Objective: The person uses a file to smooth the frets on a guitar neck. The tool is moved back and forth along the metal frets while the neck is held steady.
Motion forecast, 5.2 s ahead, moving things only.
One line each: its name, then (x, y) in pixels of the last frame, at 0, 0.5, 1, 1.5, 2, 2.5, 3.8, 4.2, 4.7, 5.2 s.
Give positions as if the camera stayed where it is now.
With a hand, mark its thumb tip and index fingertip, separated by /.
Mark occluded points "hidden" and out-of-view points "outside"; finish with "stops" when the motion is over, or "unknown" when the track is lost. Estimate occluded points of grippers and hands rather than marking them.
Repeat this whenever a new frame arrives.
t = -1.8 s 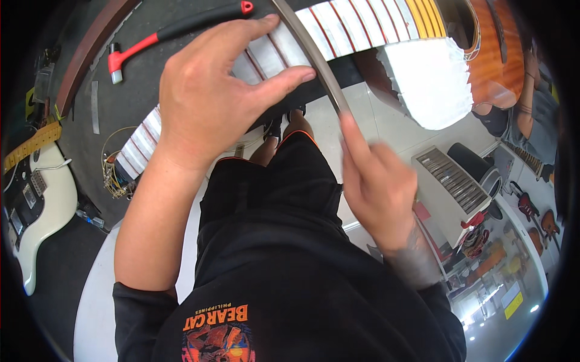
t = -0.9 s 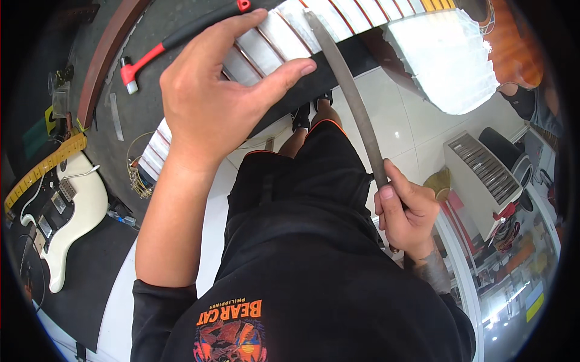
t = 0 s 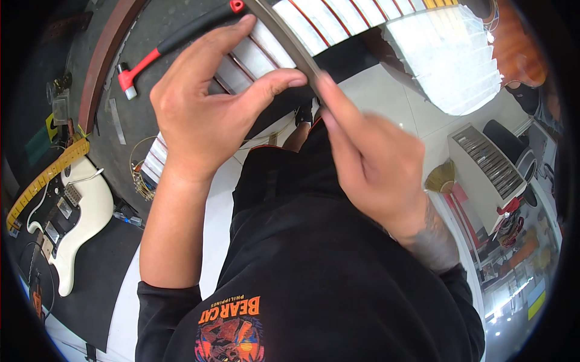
long metal file: (295, 50) (288, 34) (350, 117) (296, 41) (321, 72) (352, 105) (304, 29) (372, 104) (347, 76) (355, 93)
left hand: (291, 78)/(252, 21) (285, 75)/(249, 22) (288, 75)/(251, 22) (286, 72)/(250, 20) (286, 72)/(254, 21) (293, 71)/(258, 20) (306, 73)/(252, 27) stops
right hand: (336, 128)/(324, 83) (324, 101)/(309, 57) (370, 196)/(373, 175) (332, 107)/(315, 65) (351, 143)/(341, 108) (381, 196)/(383, 177) (348, 103)/(326, 62) (394, 195)/(393, 174) (378, 165)/(372, 136) (382, 177)/(379, 155)

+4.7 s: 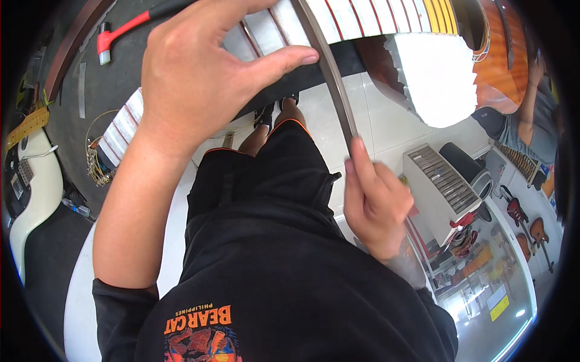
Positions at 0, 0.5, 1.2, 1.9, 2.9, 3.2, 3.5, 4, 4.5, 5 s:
long metal file: (332, 74) (335, 93) (342, 112) (304, 28) (365, 103) (352, 109) (342, 109) outside (364, 99) (360, 93)
left hand: (299, 61)/(266, 2) (298, 62)/(263, 4) (295, 60)/(258, 1) (291, 53)/outside (294, 58)/outside (293, 57)/outside (296, 54)/outside (299, 45)/outside (305, 46)/outside (300, 40)/outside
right hand: (349, 165)/(351, 134) (351, 178)/(353, 154) (355, 193)/(359, 174) (329, 109)/(320, 63) (364, 194)/(374, 172) (360, 199)/(367, 178) (356, 198)/(361, 177) (326, 71)/(322, 26) (370, 171)/(378, 147) (367, 173)/(375, 150)

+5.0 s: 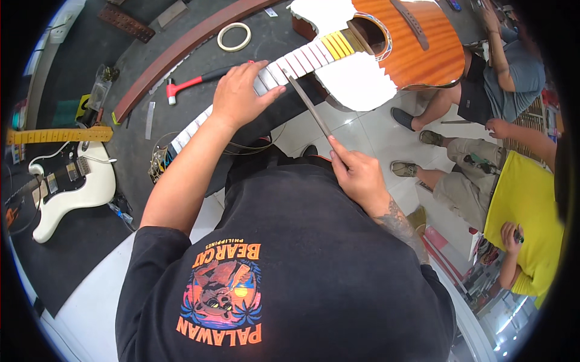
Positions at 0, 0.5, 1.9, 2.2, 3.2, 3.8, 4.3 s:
long metal file: (312, 109) (318, 117) (336, 104) (326, 114) (319, 90) (321, 96) (322, 99)
right hand: (333, 156)/(329, 137) (338, 168)/(332, 144) (342, 166)/(335, 142) (341, 172)/(333, 148) (329, 143)/(321, 120) (330, 150)/(324, 127) (330, 153)/(324, 130)

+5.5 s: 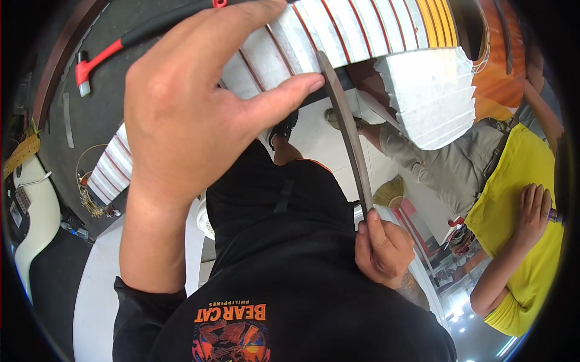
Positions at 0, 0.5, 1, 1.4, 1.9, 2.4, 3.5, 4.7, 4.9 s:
long metal file: (351, 136) (323, 53) (323, 53) (350, 137) (365, 47) (331, 138) (325, 122) (319, 29) (372, 96)
left hand: (296, 79)/(287, 12) (302, 75)/(292, 4) (293, 83)/(282, 16) (299, 86)/(289, 16) (292, 81)/(282, 14) (289, 84)/(275, 7) (284, 88)/(279, 13) (279, 81)/(274, 11) (292, 82)/(281, 15)
right hand: (359, 224)/(366, 205) (347, 156)/(350, 111) (350, 160)/(349, 116) (360, 218)/(367, 198) (369, 131)/(377, 77) (356, 229)/(361, 199) (354, 214)/(361, 184) (343, 99)/(339, 35) (375, 182)/(378, 140)

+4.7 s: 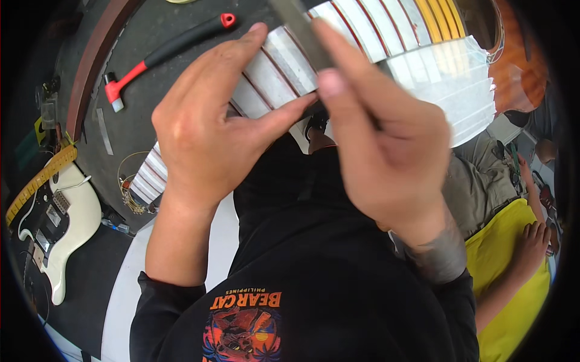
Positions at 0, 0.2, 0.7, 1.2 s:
long metal file: (311, 43) (383, 98) (353, 130) (308, 86)
right hand: (343, 108)/(330, 47) (388, 183)/(390, 142) (371, 213)/(374, 189) (340, 167)/(338, 131)

